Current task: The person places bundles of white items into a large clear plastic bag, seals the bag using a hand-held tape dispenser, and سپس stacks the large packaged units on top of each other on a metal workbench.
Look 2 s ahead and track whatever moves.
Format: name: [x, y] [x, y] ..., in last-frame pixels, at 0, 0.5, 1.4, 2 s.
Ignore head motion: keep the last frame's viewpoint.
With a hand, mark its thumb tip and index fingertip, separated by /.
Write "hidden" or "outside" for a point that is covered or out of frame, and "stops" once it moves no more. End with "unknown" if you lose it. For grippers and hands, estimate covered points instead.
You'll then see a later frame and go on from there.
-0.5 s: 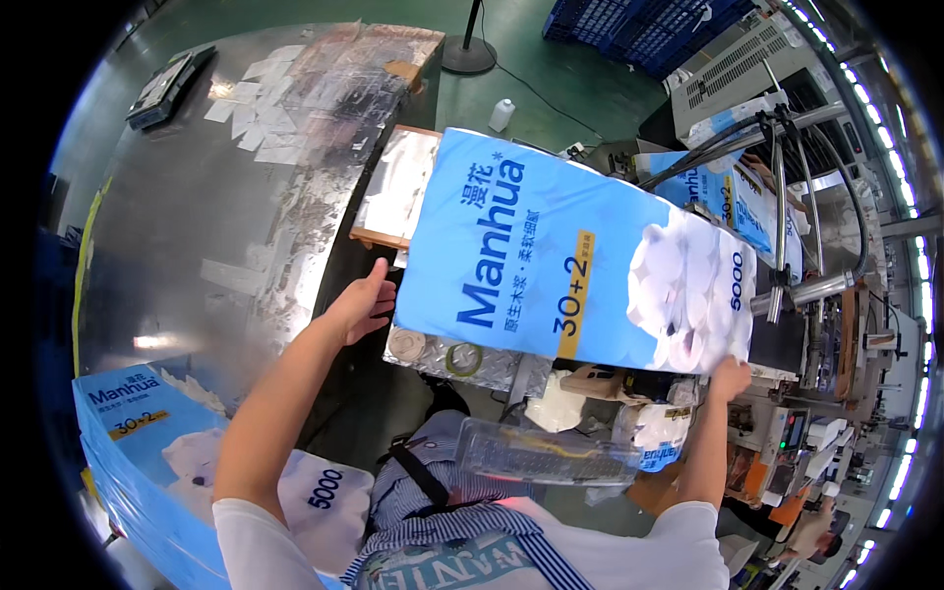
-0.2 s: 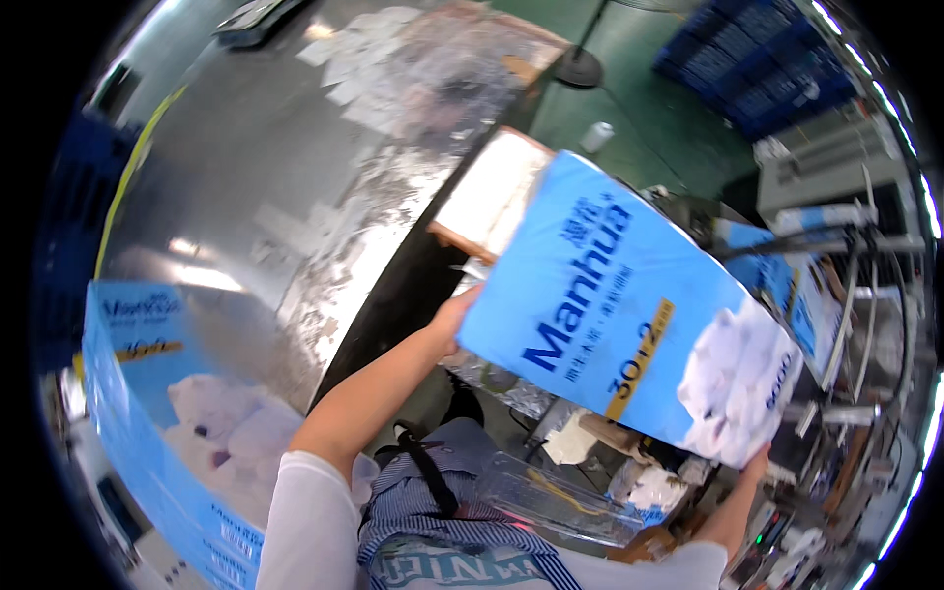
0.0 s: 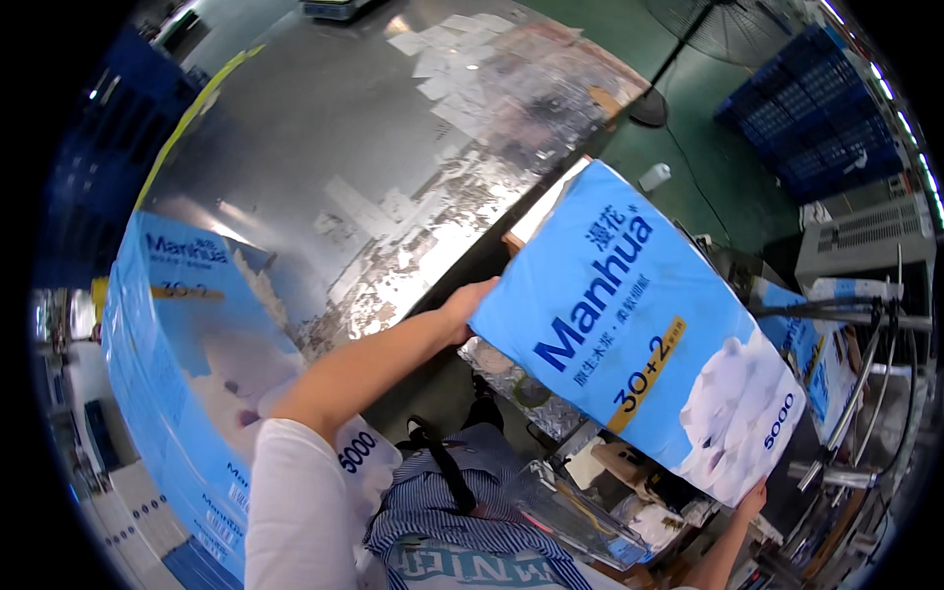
blue Manhua tissue pack: [637, 333] [343, 230] [174, 167] [122, 299]
bunch of three blue tissue packs: [204, 381] [204, 381] [204, 381] [205, 452]
left hand: [494, 276]/[510, 291] [172, 197]/[179, 200] [197, 236]/[191, 225] [228, 547]/[232, 513]
right hand: [765, 475]/[757, 478] [680, 280]/[653, 278] [253, 228]/[214, 200] [256, 413]/[263, 367]

